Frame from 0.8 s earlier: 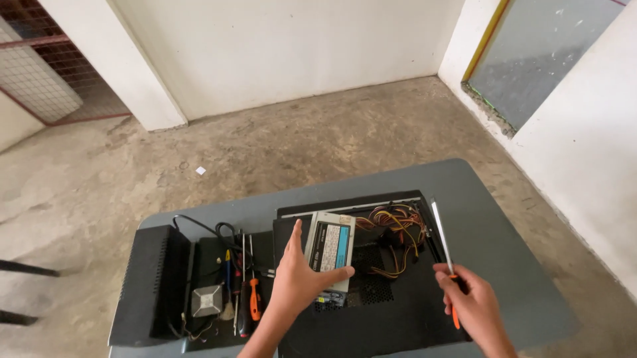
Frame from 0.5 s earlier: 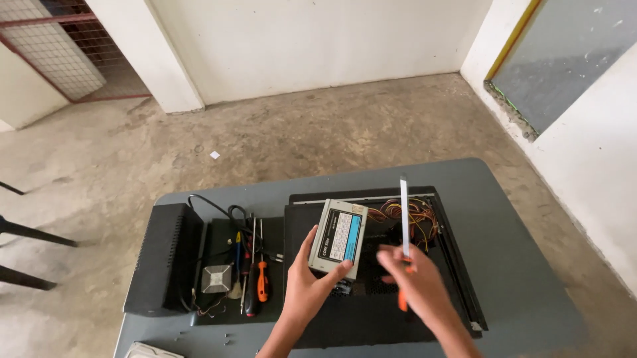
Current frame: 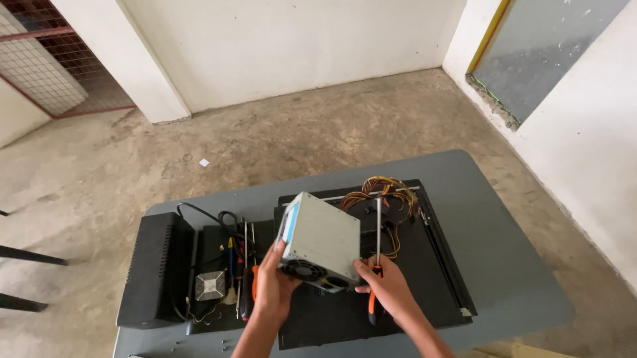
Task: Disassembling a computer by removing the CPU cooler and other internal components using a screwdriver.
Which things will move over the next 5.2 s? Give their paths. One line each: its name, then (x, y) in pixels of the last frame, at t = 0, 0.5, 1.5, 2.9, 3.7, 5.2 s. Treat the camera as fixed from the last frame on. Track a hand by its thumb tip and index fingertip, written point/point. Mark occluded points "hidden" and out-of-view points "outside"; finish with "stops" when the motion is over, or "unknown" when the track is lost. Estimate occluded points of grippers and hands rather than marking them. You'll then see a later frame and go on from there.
grey power supply unit with coloured cables: (321, 242) (340, 261) stops
long orange and black screwdriver: (377, 265) (394, 259) (436, 221) (433, 254) (424, 252) (413, 264)
left hand: (282, 244)/(287, 235) (300, 278)/(301, 263) (307, 237)/(309, 231) (301, 241)/(303, 229) (302, 234)/(291, 237) (292, 243)/(301, 249)
right hand: (355, 262)/(368, 275) (370, 273)/(394, 277) (460, 246)/(460, 221) (444, 234)/(452, 231) (428, 240)/(437, 234) (412, 253)/(420, 247)

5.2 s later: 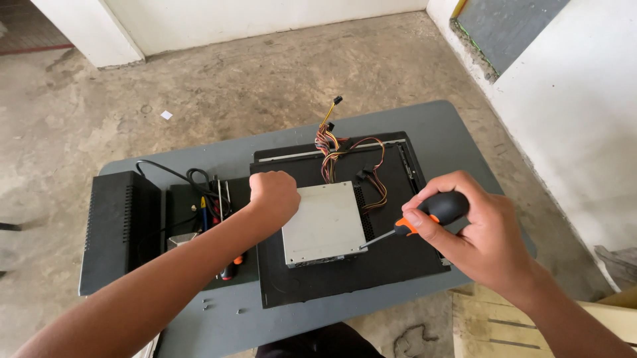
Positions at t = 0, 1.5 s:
long orange and black screwdriver: (410, 225) (396, 211)
left hand: (271, 202)/(281, 208) (282, 192)/(276, 201)
right hand: (410, 214)/(418, 206) (390, 215)/(417, 205)

